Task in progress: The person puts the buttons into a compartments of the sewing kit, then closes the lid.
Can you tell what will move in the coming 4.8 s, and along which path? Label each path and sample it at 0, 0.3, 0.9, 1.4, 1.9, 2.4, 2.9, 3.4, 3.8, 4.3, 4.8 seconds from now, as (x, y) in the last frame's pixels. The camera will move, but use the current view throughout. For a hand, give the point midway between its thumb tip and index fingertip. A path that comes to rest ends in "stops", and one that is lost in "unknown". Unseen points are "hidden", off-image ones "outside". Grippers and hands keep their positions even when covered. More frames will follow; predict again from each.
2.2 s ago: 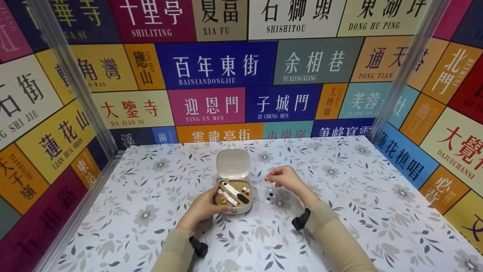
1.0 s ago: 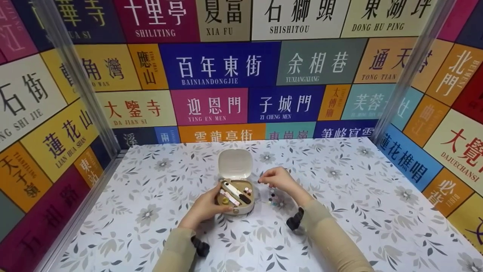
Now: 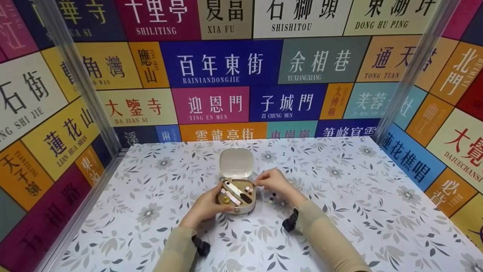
right hand: (259, 179) (258, 179) (257, 180) (256, 181) (256, 182) (259, 179) (272, 181) (281, 188) (282, 192) stops

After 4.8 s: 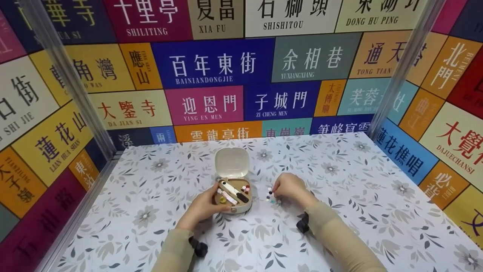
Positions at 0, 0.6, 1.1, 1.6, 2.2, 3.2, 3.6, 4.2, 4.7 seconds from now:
white-headed pin: (272, 196) (274, 194) (275, 188) (276, 188) (276, 185) (275, 184) (275, 182) (272, 181) (267, 181)
right hand: (280, 191) (280, 188) (280, 181) (280, 179) (280, 178) (278, 176) (278, 175) (275, 174) (270, 174)

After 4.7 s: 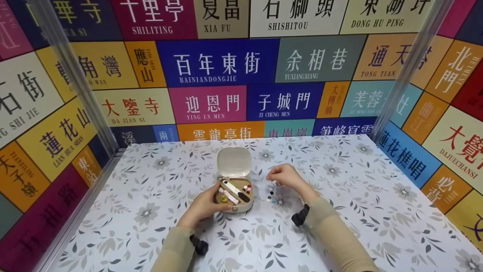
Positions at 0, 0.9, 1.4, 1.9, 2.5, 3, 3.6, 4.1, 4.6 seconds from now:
white-headed pin: (269, 181) (264, 180) (261, 180) (260, 181) (257, 182) (254, 182) (252, 183) (249, 183) (247, 185)
right hand: (272, 174) (267, 174) (265, 174) (263, 175) (260, 176) (258, 176) (256, 178) (254, 178) (252, 179)

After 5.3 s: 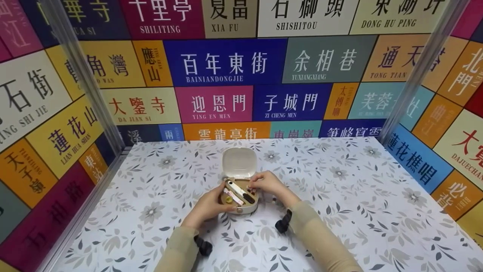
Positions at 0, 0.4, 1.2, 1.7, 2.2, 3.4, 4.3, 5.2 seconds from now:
right hand: (253, 182) (252, 182) (252, 183) (260, 180) (274, 179) (283, 190) stops

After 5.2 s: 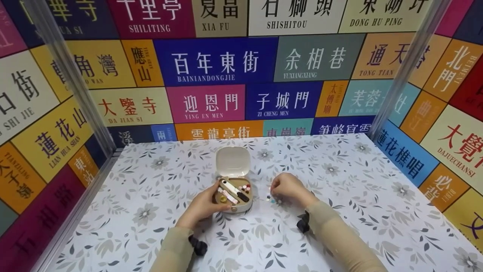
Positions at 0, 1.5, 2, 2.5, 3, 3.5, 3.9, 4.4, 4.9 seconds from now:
black-headed pin: (271, 193) (274, 186) (273, 184) (272, 183) (272, 183) (269, 183) (267, 184) (264, 183) (262, 183)
right hand: (278, 189) (278, 180) (278, 179) (279, 178) (277, 177) (275, 177) (272, 179) (269, 179) (267, 177)

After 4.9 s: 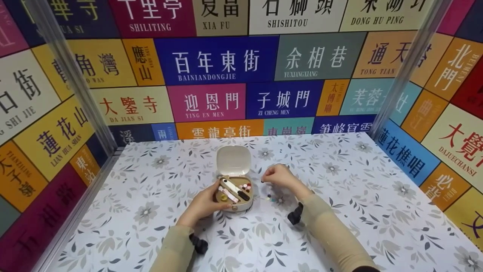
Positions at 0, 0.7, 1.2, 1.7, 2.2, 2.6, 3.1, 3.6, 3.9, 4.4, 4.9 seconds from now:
black-headed pin: (263, 181) (259, 181) (258, 180) (256, 179) (254, 178) (252, 180) (249, 182) (247, 182) stops
right hand: (268, 176) (264, 176) (263, 175) (262, 174) (259, 174) (257, 174) (255, 175) (252, 177) stops

